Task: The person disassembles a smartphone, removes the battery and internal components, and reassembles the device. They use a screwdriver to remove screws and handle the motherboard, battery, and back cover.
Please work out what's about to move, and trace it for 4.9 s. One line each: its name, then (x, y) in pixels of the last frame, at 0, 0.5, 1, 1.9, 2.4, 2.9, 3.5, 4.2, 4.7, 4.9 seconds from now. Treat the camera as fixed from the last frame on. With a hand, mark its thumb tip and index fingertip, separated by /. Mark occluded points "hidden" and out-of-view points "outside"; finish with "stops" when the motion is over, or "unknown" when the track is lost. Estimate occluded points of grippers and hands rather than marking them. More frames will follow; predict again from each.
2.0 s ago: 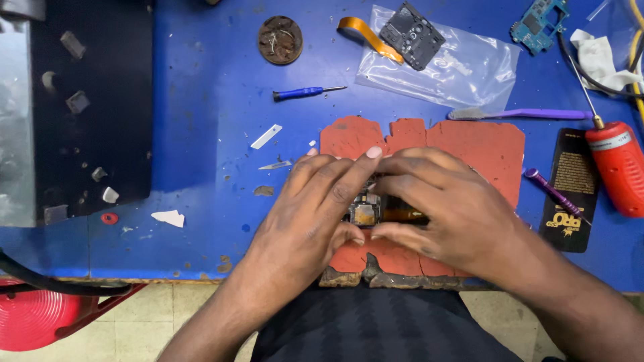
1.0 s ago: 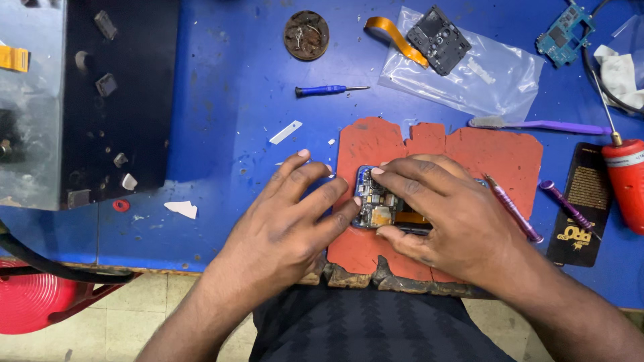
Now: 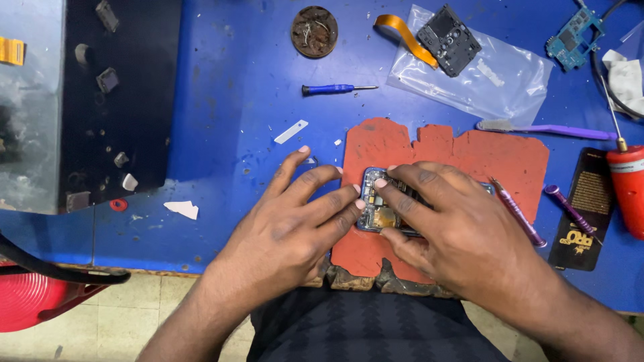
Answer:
left hand: (330, 240)/(355, 206) (325, 251)/(362, 205) (328, 243)/(358, 207) (366, 258)/(383, 225) (391, 230)/(392, 186) (395, 228)/(397, 189) (398, 227)/(396, 186) (397, 230)/(396, 190) (393, 236)/(405, 199) (392, 234)/(408, 195)
right hand: (383, 234)/(381, 187) (385, 236)/(378, 202) (432, 229)/(411, 199) (442, 226)/(443, 212) (442, 225)/(440, 210) (434, 228)/(419, 201) (434, 230)/(418, 198) (452, 206)/(435, 178) (438, 214)/(424, 178) (436, 221)/(425, 181)

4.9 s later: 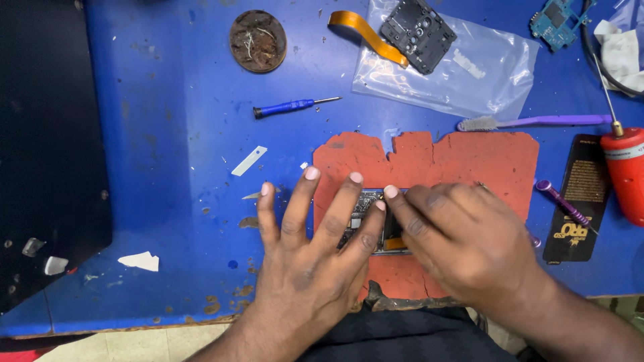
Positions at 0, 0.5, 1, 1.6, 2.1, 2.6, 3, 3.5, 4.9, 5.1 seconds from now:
left hand: (364, 249)/(377, 207) (364, 243)/(375, 201) (363, 245)/(369, 206) (361, 249)/(367, 207) (362, 249)/(366, 208) (360, 247)/(368, 204) (352, 241)/(350, 210) (338, 247)/(340, 217) (303, 262)/(324, 230) (306, 260)/(330, 231)
right hand: (409, 232)/(393, 193) (410, 234)/(391, 196) (420, 218)/(395, 193) (420, 231)/(390, 195) (415, 225)/(391, 195) (425, 227)/(394, 194) (391, 246)/(367, 222) (384, 250)/(364, 219) stops

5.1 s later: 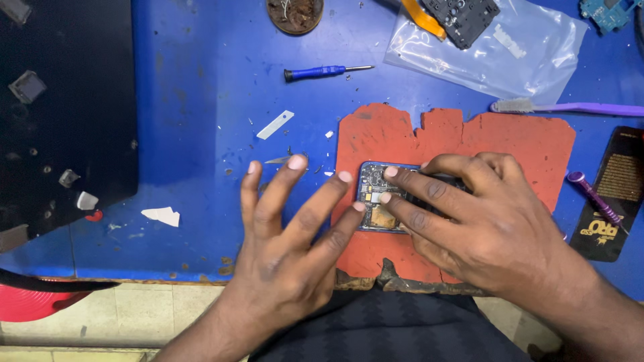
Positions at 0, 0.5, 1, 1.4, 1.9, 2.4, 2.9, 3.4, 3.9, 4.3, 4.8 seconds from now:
orange ribbon cable with white marking: (429, 222) (429, 222) (429, 222) (429, 222) (438, 256) (429, 249) (441, 237) (434, 232) (453, 222) (455, 220) (441, 221)
left hand: (330, 235)/(357, 207) (332, 242)/(360, 208) (331, 245)/(356, 208) (375, 261)/(390, 227) (382, 264)/(396, 230) (380, 273)/(395, 237) (373, 264)/(390, 228) (378, 266)/(389, 231) (380, 268)/(407, 237) (382, 265)/(403, 238) (381, 263)/(400, 233)
right hand: (413, 234)/(393, 203) (414, 235)/(393, 203) (490, 194)/(491, 186) (439, 232)/(442, 212) (423, 278)/(434, 238) (428, 253)/(433, 237) (422, 258)/(406, 231) (431, 256)/(412, 234) (445, 236)/(432, 216) (439, 237)/(417, 217) (434, 243)/(417, 213)

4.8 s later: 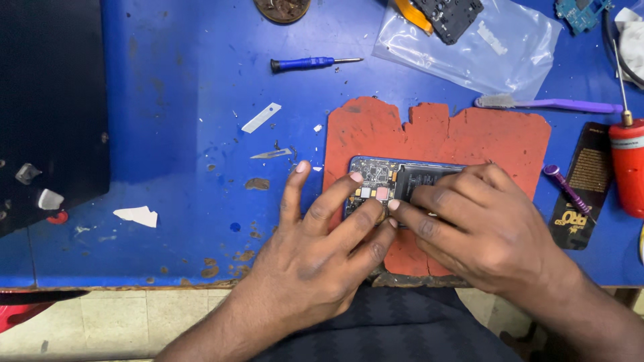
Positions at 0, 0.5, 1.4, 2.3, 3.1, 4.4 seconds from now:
orange ribbon cable with white marking: (425, 214) (413, 216) (408, 211) (421, 210) (448, 212) (448, 212)
left hand: (368, 257)/(386, 227) (365, 252)/(376, 216) (369, 257)/(379, 220) (374, 251)/(391, 216) (376, 251)/(397, 214) (359, 242)/(382, 212)
right hand: (419, 236)/(402, 206) (437, 220)/(416, 197) (429, 230)/(423, 212) (429, 234)/(422, 215) (537, 193)/(549, 184) (423, 236)/(440, 165)

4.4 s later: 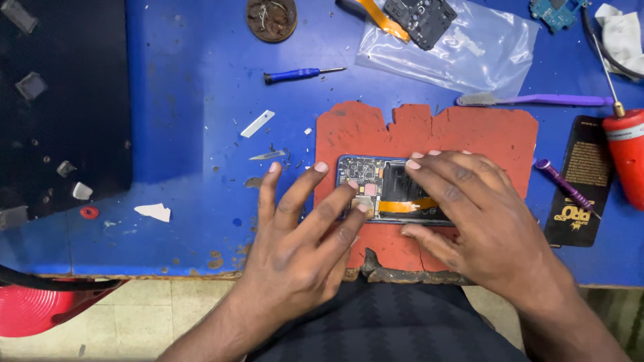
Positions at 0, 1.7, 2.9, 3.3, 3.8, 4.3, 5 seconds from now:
black camera module assembly: hidden hidden (409, 180) (460, 276) (388, 219) (336, 177) (355, 178)
tiny camera module with copper connector: hidden hidden (399, 48) (399, 48) (399, 48) (388, 51) (406, 152)
left hand: (344, 239)/(362, 209) (357, 222)/(360, 178) (385, 199)/(400, 151) (414, 298)/(431, 263) (401, 309)/(437, 271) (329, 203)/(332, 147) (350, 200)/(357, 145)
right hand: (405, 232)/(412, 164) outside (455, 183)/(460, 143) (475, 290)/(475, 269) (451, 340)/(441, 321) (396, 52)/(394, 34) (426, 137)/(402, 137)

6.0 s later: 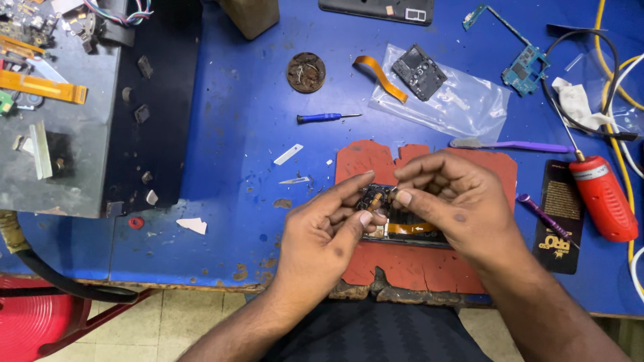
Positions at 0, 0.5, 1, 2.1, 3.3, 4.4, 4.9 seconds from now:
black camera module assembly: (375, 197) (327, 201) (360, 211) (368, 210) (383, 203) (363, 215) (369, 217)
left hand: (366, 216)/(370, 176) (327, 215)/(330, 180) (346, 223)/(362, 201) (322, 208)/(325, 187) (357, 226)/(367, 182) (324, 216)/(323, 181) (331, 226)/(339, 208)
right hand: (405, 195)/(402, 178) (425, 217)/(420, 207) (434, 212)/(433, 200) (388, 224)/(392, 203) (389, 217)/(400, 193) (373, 230)/(374, 211) (397, 223)/(396, 210)

